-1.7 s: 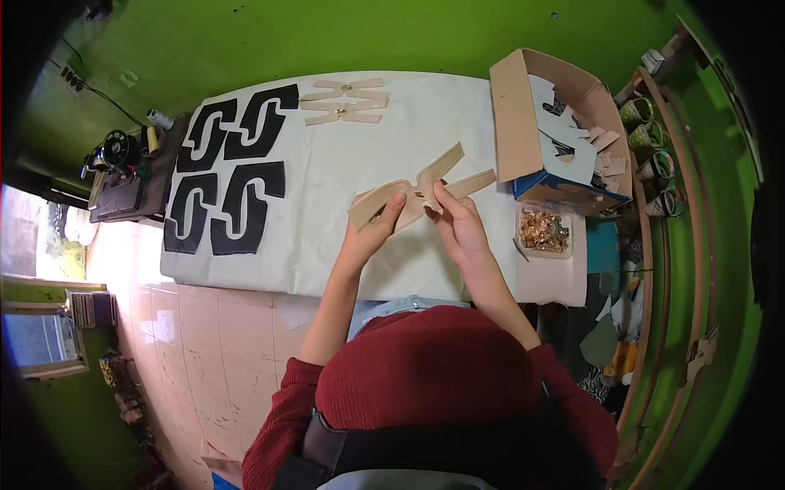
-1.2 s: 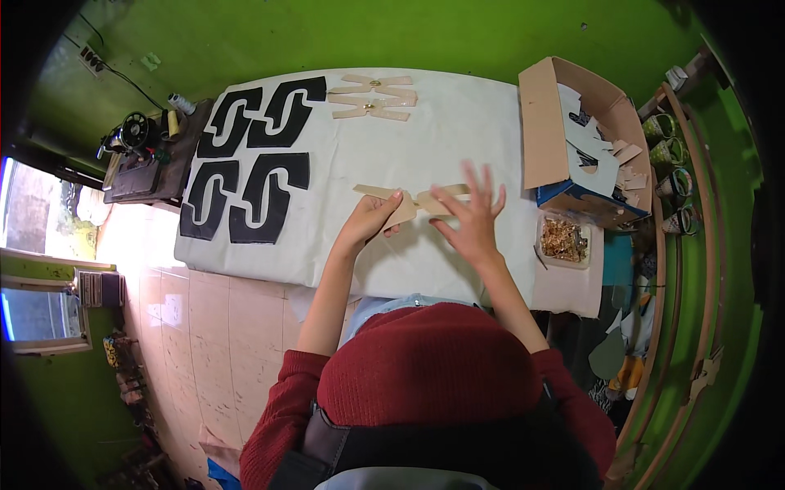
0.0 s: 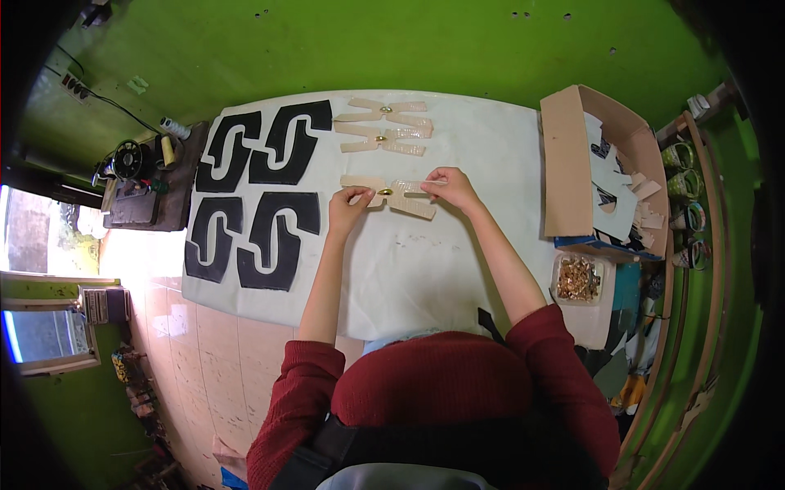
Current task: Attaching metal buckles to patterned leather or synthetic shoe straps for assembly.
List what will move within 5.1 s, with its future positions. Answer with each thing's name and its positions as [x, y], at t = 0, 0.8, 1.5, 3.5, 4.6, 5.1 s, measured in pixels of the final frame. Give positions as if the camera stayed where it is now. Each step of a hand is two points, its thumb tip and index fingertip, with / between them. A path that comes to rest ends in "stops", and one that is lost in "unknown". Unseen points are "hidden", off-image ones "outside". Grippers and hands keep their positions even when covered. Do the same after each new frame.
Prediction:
beige strap with gold buckle: [386, 194] [379, 170] [378, 169] [385, 173] stops
white cut-out shoe upper piece: [616, 213] [616, 213] [616, 213] [616, 213] [608, 192] [599, 169]
left hand: [372, 192]/[369, 190] [369, 178]/[361, 177] [368, 180]/[359, 174] [391, 182]/[376, 171] [629, 230]/[621, 199] [605, 195]/[615, 173]
right hand: [422, 189]/[426, 189] [421, 161]/[423, 159] [422, 167]/[430, 163] [483, 254]/[482, 245] [627, 190]/[623, 183] [631, 187]/[630, 187]

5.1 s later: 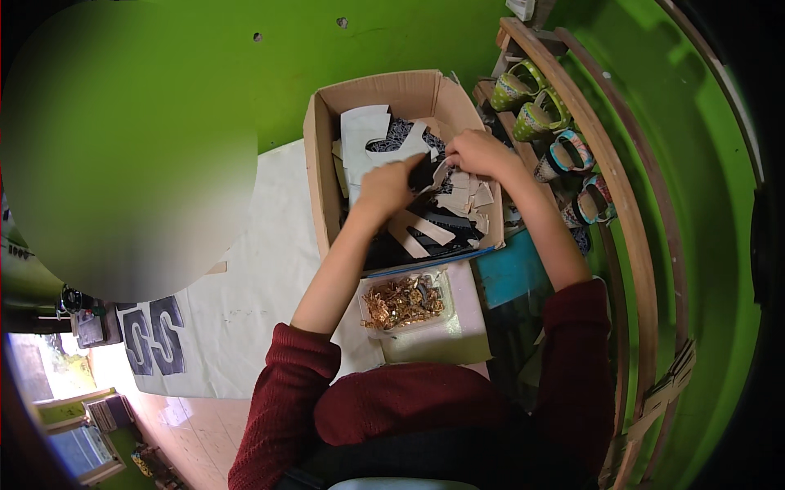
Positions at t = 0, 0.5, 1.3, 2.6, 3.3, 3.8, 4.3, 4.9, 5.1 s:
beige textured H-shaped strap: [444, 181] [441, 187] [342, 306] [308, 326] [308, 326] [308, 326] [313, 327] [316, 323] [317, 322]
white cut-out shoe upper piece: [399, 162] [382, 206] [398, 230] stops
small shiny metal buckle: hidden hidden hidden [434, 296] [342, 333] [313, 333] [335, 330] stops
left hand: [408, 192]/[419, 156] [422, 151]/[432, 163] [326, 315]/[324, 297] [347, 326]/[349, 322] [346, 336]/[341, 319] [310, 342]/[303, 324] [312, 332]/[307, 318] [317, 336]/[308, 315] [318, 336]/[308, 314]
right hand: [451, 162]/[453, 161] [472, 163]/[468, 158] [415, 272]/[406, 263] [436, 293]/[429, 289] [343, 342]/[337, 331] [319, 339]/[314, 326] [337, 328]/[336, 321] stops

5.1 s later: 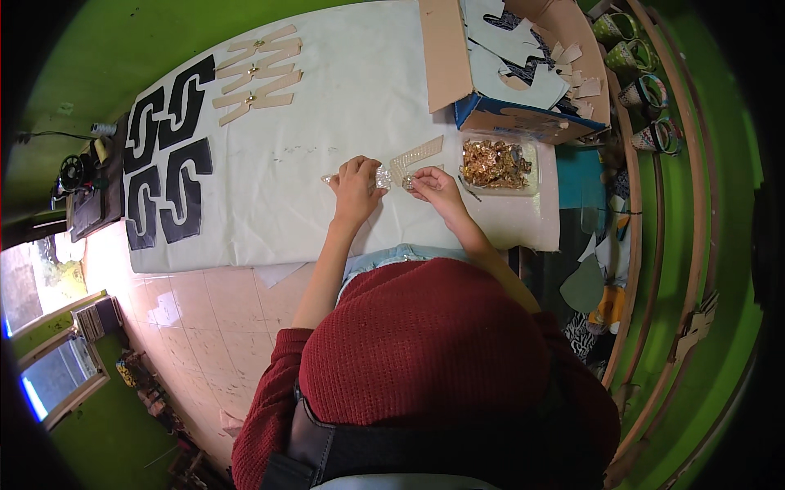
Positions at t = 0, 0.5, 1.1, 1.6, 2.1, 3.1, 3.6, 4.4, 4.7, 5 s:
small shiny metal buckle: [408, 181] [492, 175] hidden hidden hidden hidden hidden hidden hidden hidden
small gold oval buckle: hidden hidden hidden hidden hidden hidden [500, 166] [407, 190] [393, 192] [388, 189]
left hand: [383, 193]/[378, 165] [450, 186]/[459, 172] [475, 207]/[493, 190] [478, 206]/[492, 189] [490, 193]/[492, 184] [490, 147]/[495, 139] [494, 178]/[490, 158] [398, 194]/[397, 192] [382, 195]/[382, 192] [379, 192]/[379, 189]
right hand: [413, 181]/[413, 177] [492, 182]/[495, 173] [528, 181]/[528, 168] [522, 181]/[527, 178] [520, 173]/[528, 178] [531, 166]/[526, 171] [507, 172]/[498, 163] [414, 190]/[416, 180] [399, 189]/[399, 180] [396, 186]/[394, 179]

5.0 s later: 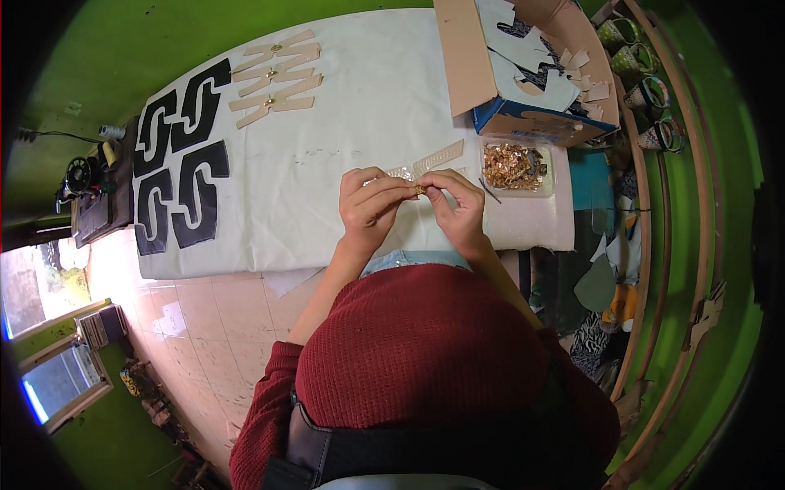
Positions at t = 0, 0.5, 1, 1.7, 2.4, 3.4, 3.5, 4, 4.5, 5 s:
beige textured H-shaped strap: [406, 173] [410, 173] [410, 181] [411, 183] [413, 179] [414, 187] [414, 188] [412, 186] [405, 188] [401, 174]
small gold oval buckle: [418, 189] [426, 177] [416, 187] [417, 188] [411, 183] [413, 189] [413, 189] [411, 188] [405, 189] [402, 177]
left hand: [409, 192]/[411, 188] [413, 188]/[404, 157] [408, 197]/[407, 177] [411, 196]/[410, 180] [411, 191]/[408, 180] [408, 188]/[407, 185] [406, 189]/[407, 187] [408, 190]/[404, 188] [400, 196]/[400, 183] [381, 169]/[390, 167]
right hand: [425, 186]/[424, 178] [431, 176]/[430, 169] [424, 186]/[422, 180] [423, 189]/[424, 182] [418, 181]/[418, 166] [422, 193]/[425, 189] [423, 192]/[425, 189] [423, 190]/[424, 189] [416, 187]/[414, 182] [406, 179]/[411, 166]

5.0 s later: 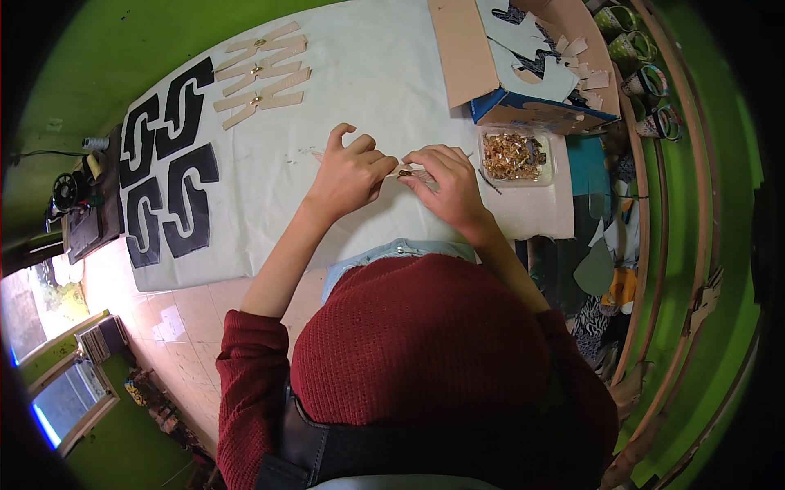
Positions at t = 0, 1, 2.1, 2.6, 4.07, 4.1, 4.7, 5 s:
beige textured H-shaped strap: [400, 170] [389, 173] [409, 138] [411, 141] [410, 107] [412, 100] [421, 74] [415, 84]
small gold oval buckle: [402, 174] [394, 179] [420, 142] hidden [417, 115] [419, 107] hidden hidden
left hand: [379, 166]/[389, 164] [374, 188]/[359, 182] [390, 166]/[409, 128] [391, 163]/[391, 152] [377, 115]/[370, 84] [371, 108]/[359, 61] [414, 66]/[431, 65] [409, 87]/[413, 91]
right hand: [406, 176]/[412, 163] [400, 187]/[400, 175] [414, 148]/[431, 133] [421, 154]/[434, 145] [428, 117]/[421, 97] [429, 113]/[424, 95] [438, 82]/[436, 52] [442, 92]/[439, 68]

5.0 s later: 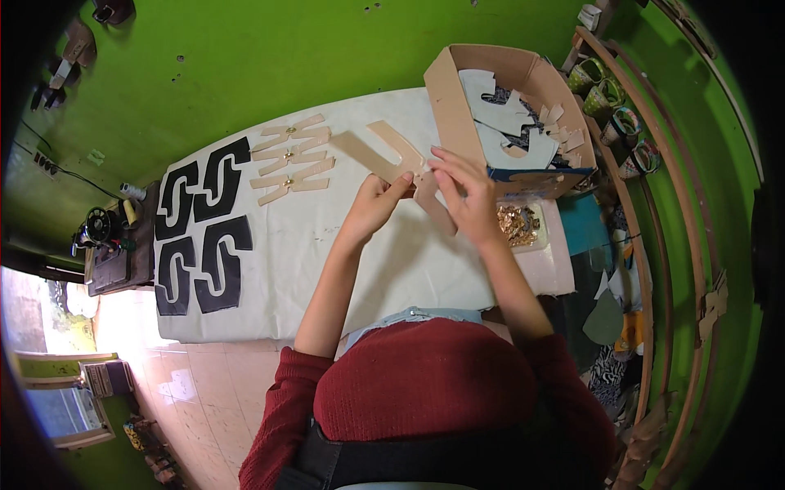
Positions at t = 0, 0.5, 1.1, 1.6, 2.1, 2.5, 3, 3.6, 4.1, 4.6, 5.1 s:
beige textured H-shaped strap: [417, 171] [405, 186] [408, 202] [407, 204] [416, 202] [427, 208] [446, 199] [461, 206] [459, 214] [452, 216] [444, 207]
small gold oval buckle: hidden hidden hidden hidden hidden hidden [444, 199] [460, 202] [457, 210] [453, 220] [447, 215]
left hand: [413, 175]/[417, 178] [418, 189]/[417, 179] [416, 207]/[409, 190] [411, 212]/[410, 192] [412, 216]/[406, 197] [422, 217]/[414, 204] [423, 220]/[435, 198] [442, 221]/[452, 202] [440, 229]/[451, 209] [439, 236]/[446, 224] [437, 222]/[436, 214]
right hand: [438, 176]/[434, 157] [423, 195]/[419, 178] [419, 203]/[418, 187] [423, 204]/[416, 178] [424, 205]/[429, 177] [434, 215]/[439, 203] [450, 202]/[454, 174] [466, 213]/[475, 187] [469, 217]/[467, 200] [466, 215]/[462, 205] [453, 212]/[454, 198]

